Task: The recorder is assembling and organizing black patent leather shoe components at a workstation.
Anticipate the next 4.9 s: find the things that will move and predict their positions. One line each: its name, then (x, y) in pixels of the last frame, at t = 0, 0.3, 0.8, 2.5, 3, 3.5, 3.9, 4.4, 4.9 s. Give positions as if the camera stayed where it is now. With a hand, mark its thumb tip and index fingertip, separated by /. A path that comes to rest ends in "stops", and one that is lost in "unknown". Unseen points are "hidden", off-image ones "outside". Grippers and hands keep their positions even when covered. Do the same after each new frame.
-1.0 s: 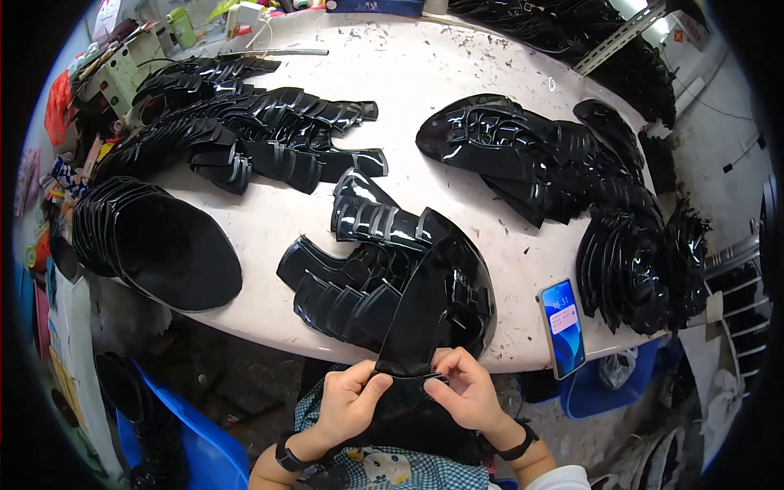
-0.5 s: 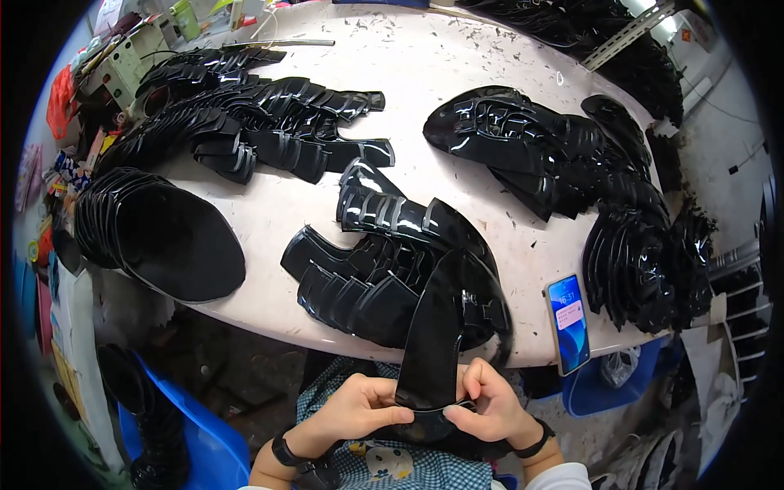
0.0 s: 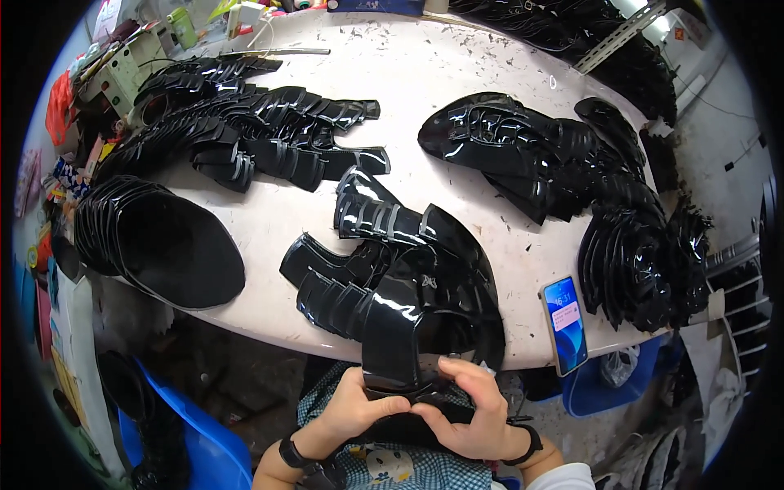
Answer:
black patent leather shoe upper: (410, 321) (396, 328) (401, 330) (405, 433) (380, 421) (395, 437) (390, 433) (393, 429) (409, 433)
left hand: (409, 407)/(412, 375) (407, 408)/(408, 389) (410, 403)/(409, 385) (427, 424)/(418, 411) (357, 389)/(352, 354) (365, 408)/(358, 386) (388, 447)/(396, 424) (392, 449)/(398, 425) (396, 447)/(402, 425)
right hand: (411, 415)/(440, 378) (412, 418)/(426, 394) (409, 406)/(424, 384) (440, 419)/(443, 408) (465, 437)/(446, 421) (479, 363)/(431, 393) (408, 442)/(395, 402) (396, 441)/(387, 384) (400, 411)/(411, 404)

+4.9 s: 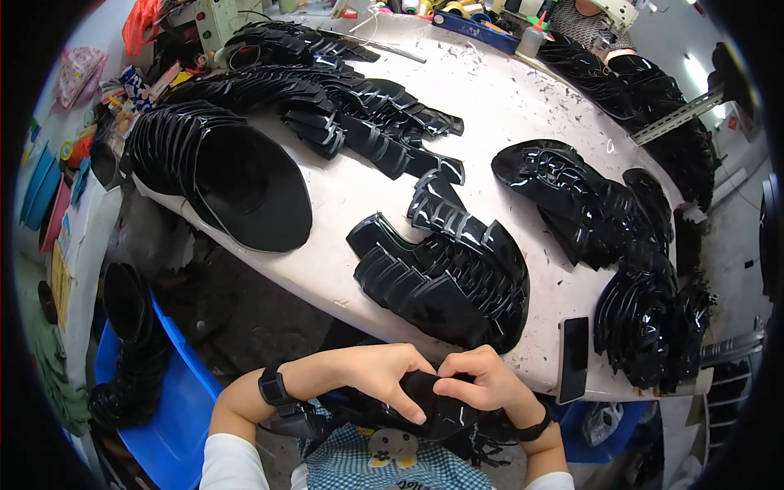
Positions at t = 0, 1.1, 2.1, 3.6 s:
black patent leather shoe upper: (435, 410) (424, 368) (369, 333) (367, 339)
left hand: (421, 421)/(426, 404) (416, 405)/(422, 371) (338, 336)/(359, 328) (362, 369)/(369, 348)
right hand: (435, 387)/(444, 384) (463, 399)/(452, 381) (377, 373)/(396, 355) (383, 364)/(399, 359)

